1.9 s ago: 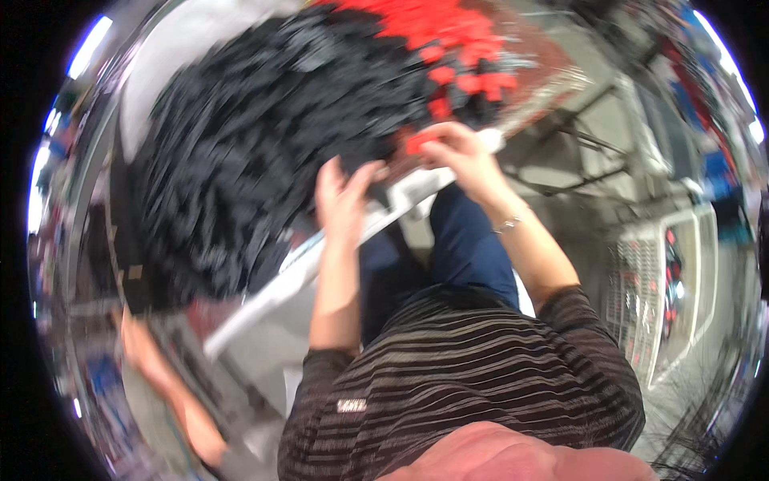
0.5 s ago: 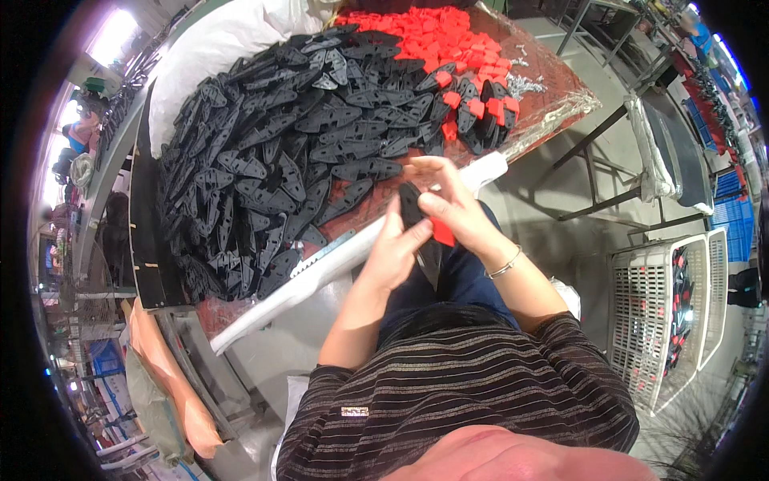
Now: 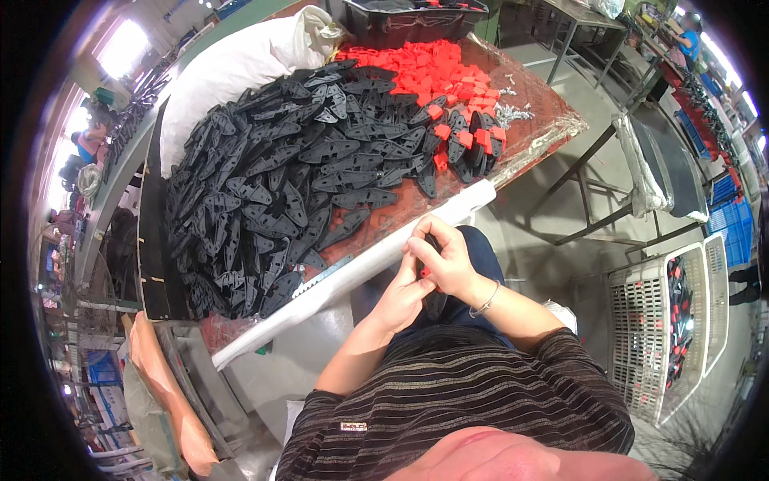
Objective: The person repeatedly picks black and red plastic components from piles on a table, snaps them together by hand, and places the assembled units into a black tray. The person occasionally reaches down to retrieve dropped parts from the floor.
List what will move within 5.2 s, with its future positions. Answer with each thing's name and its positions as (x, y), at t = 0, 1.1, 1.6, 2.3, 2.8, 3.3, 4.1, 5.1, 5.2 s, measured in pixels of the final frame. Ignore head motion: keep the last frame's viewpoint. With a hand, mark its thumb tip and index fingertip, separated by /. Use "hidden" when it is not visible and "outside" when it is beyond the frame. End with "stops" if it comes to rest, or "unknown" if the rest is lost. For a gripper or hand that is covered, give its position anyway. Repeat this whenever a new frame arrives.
black plastic plate: (433, 283) (480, 233) (512, 156) (466, 163) (436, 163) (434, 162) hidden hidden hidden
red plastic clip: (427, 273) (490, 236) (520, 161) (476, 166) (440, 162) (438, 159) hidden hidden hidden
large stack of black and red assembled units: hidden hidden (429, 114) (429, 114) (434, 133) (420, 148) (409, 133) (420, 133) (419, 137)
left hand: (436, 277)/(421, 233) (421, 330)/(419, 385) (440, 135)/(439, 113) (415, 125)/(414, 112) (432, 142)/(423, 141) (424, 158)/(420, 163) (400, 140)/(403, 140) (423, 141)/(427, 142) (418, 144)/(423, 145)
right hand: (412, 242)/(415, 243) (482, 247)/(486, 227) (509, 168)/(517, 156) (466, 169)/(476, 163) (432, 166)/(449, 160) (429, 159)/(446, 161) (423, 138)/(435, 140) (471, 144)/(506, 125) (484, 160)/(528, 151)

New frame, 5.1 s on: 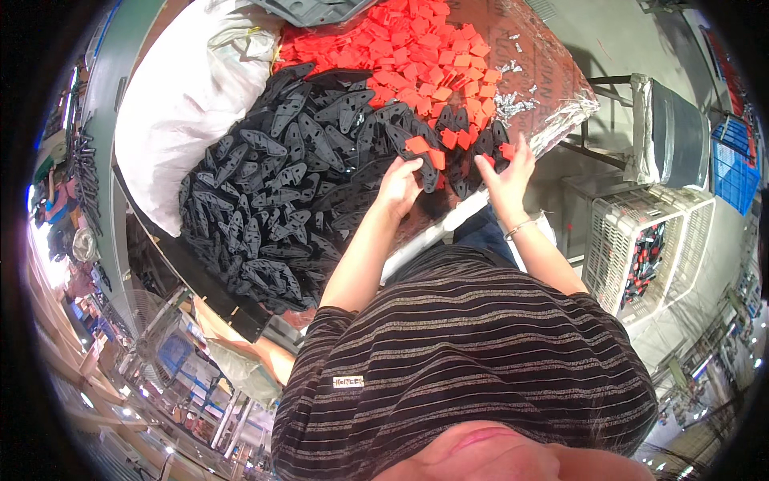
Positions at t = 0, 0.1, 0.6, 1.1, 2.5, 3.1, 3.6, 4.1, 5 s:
large stack of black and red assembled units: (416, 150) (415, 151) (417, 162) (412, 160) (428, 173) (439, 155) (445, 146) (458, 159) (477, 130)
left hand: (420, 161)/(423, 147) (414, 160)/(419, 147) (410, 174)/(420, 148) (404, 169)/(417, 157) (424, 182)/(432, 165) (432, 171)/(440, 148) (430, 159)/(440, 127) (453, 174)/(467, 152) (476, 174)/(493, 141)
right hand: (468, 163)/(507, 136) (480, 160)/(527, 144) (472, 163)/(503, 149) (463, 160)/(498, 146) (479, 163)/(500, 126) (453, 159)/(464, 133) (441, 168)/(458, 102) (465, 195)/(465, 113) (518, 159)/(493, 202)

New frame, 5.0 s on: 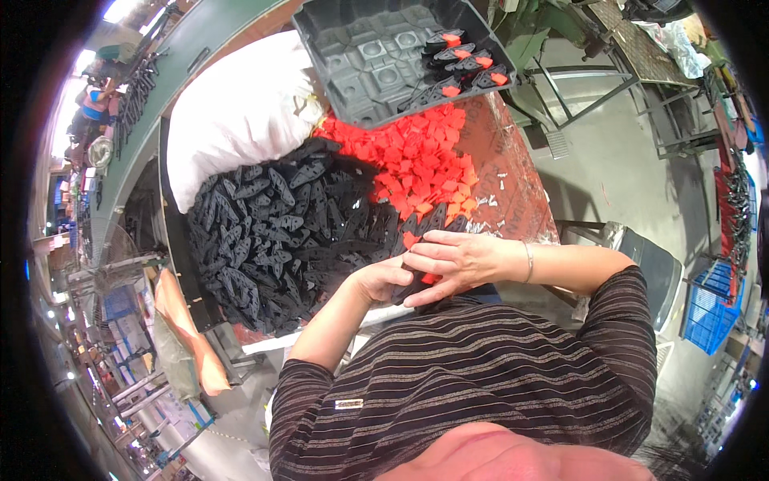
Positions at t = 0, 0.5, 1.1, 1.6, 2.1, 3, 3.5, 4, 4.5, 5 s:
large stack of black and red assembled units: (423, 247) (465, 143) (454, 216) (458, 256) (431, 280) (415, 46) (419, 48) (413, 48) (420, 42) (424, 42)
small stack of black and red assembled units: hidden (441, 232) (441, 232) (441, 232) (441, 232) (482, 235) (478, 227) (467, 234) (465, 230) (465, 226)
left hand: (411, 278)/(438, 257) (459, 172)/(467, 151) (449, 222)/(452, 200) (441, 244)/(456, 232) (428, 254)/(452, 256) (473, 239)/(467, 220) (468, 226)/(464, 207) (457, 238)/(451, 219) (457, 234)/(450, 217) (457, 231)/(450, 214)
right hand: (443, 275)/(409, 299) (478, 172)/(451, 168) (472, 200)/(447, 187) (478, 261)/(452, 232) (455, 290)/(427, 260) (435, 37)/(409, 32) (432, 23)/(412, 18) (423, 43)/(408, 39) (425, 38)/(413, 31) (427, 34)/(418, 30)

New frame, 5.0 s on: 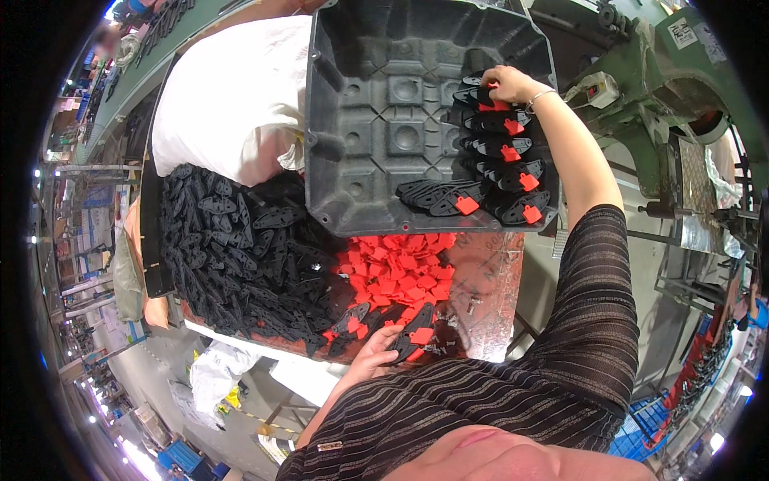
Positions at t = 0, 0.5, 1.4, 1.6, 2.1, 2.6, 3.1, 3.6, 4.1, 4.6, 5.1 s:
small stack of black and red assembled units: (415, 333) (412, 331) (464, 88) (484, 78) stops
stack of black and red assembled units: (353, 322) (353, 322) (353, 322) (353, 322) (353, 322) (353, 322) (354, 326) (354, 326) (360, 321) (334, 353) (353, 359)
left hand: (397, 353)/(402, 327) (395, 352)/(398, 325) (370, 302)/(376, 270) (359, 333)/(362, 316) (349, 364)/(346, 354) (345, 347)/(332, 335) (358, 335)/(350, 318) (347, 358)/(339, 346) (354, 356)/(347, 345) (311, 335)/(326, 334) (354, 339)/(363, 328)
right hand: (492, 91)/(484, 80) (487, 84)/(482, 64) (484, 90)/(464, 74) (503, 65)/(483, 53) (498, 73)/(482, 52) (397, 337)/(385, 325) (371, 331)/(354, 318) (375, 322)/(353, 305) (379, 315)/(359, 302) (337, 365)/(338, 331) (350, 367)/(347, 325)

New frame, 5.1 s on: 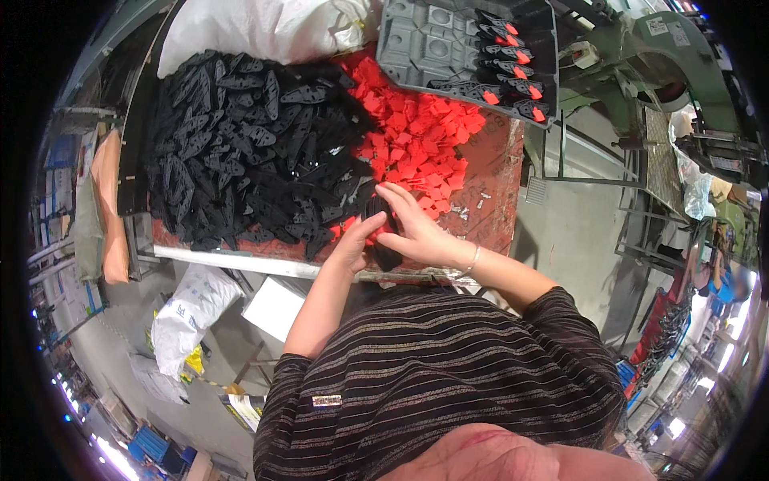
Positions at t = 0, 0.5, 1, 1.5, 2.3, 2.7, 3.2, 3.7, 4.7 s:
stack of black and red assembled units: (383, 231) (410, 198) (416, 223) (433, 216) (481, 59) (434, 67) (439, 76) (461, 74) (461, 74)
left hand: (382, 212)/(386, 207) (412, 181)/(422, 174) (437, 218)/(439, 204) (428, 220)/(434, 212) (400, 201)/(397, 194) (396, 201)/(393, 197) (386, 208)/(386, 203) (368, 240)/(366, 233) (288, 267)/(285, 263)
right hand: (383, 235)/(383, 187) (431, 205)/(421, 155) (444, 209)/(410, 195) (459, 213)/(450, 201) (502, 78)/(495, 50) (461, 76)/(448, 54) (435, 78)/(429, 67) (463, 76)/(448, 64) (360, 278)/(357, 269)

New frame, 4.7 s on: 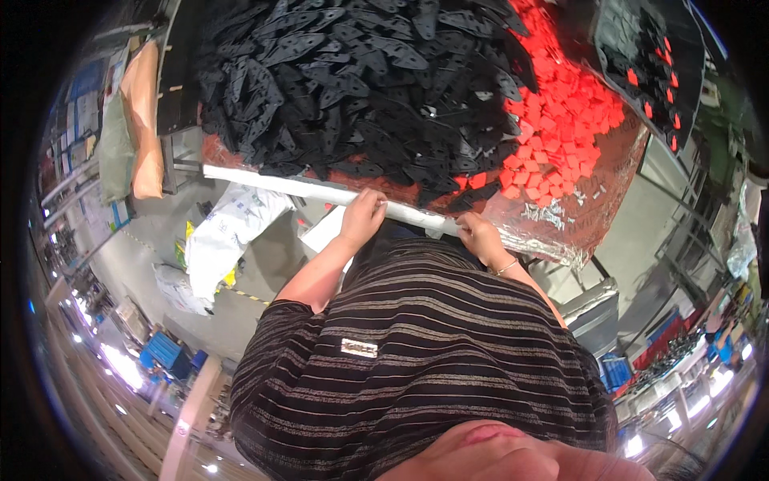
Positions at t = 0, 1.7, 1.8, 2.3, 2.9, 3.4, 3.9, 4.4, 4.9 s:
left hand: (386, 206)/(384, 201) (323, 223)/(319, 221) (325, 231)/(320, 223) (307, 218)/(300, 204) (300, 187)/(288, 170) (303, 207)/(286, 188) (293, 199)/(283, 190) (286, 202)/(279, 196) (285, 215)/(280, 209)
right hand: (462, 232)/(462, 223) (462, 224)/(469, 213) (474, 224)/(483, 209) (469, 224)/(473, 213) (460, 219)/(466, 213) (459, 222)/(466, 215) (320, 192)/(310, 178) (337, 166)/(340, 148) (347, 167)/(353, 153)

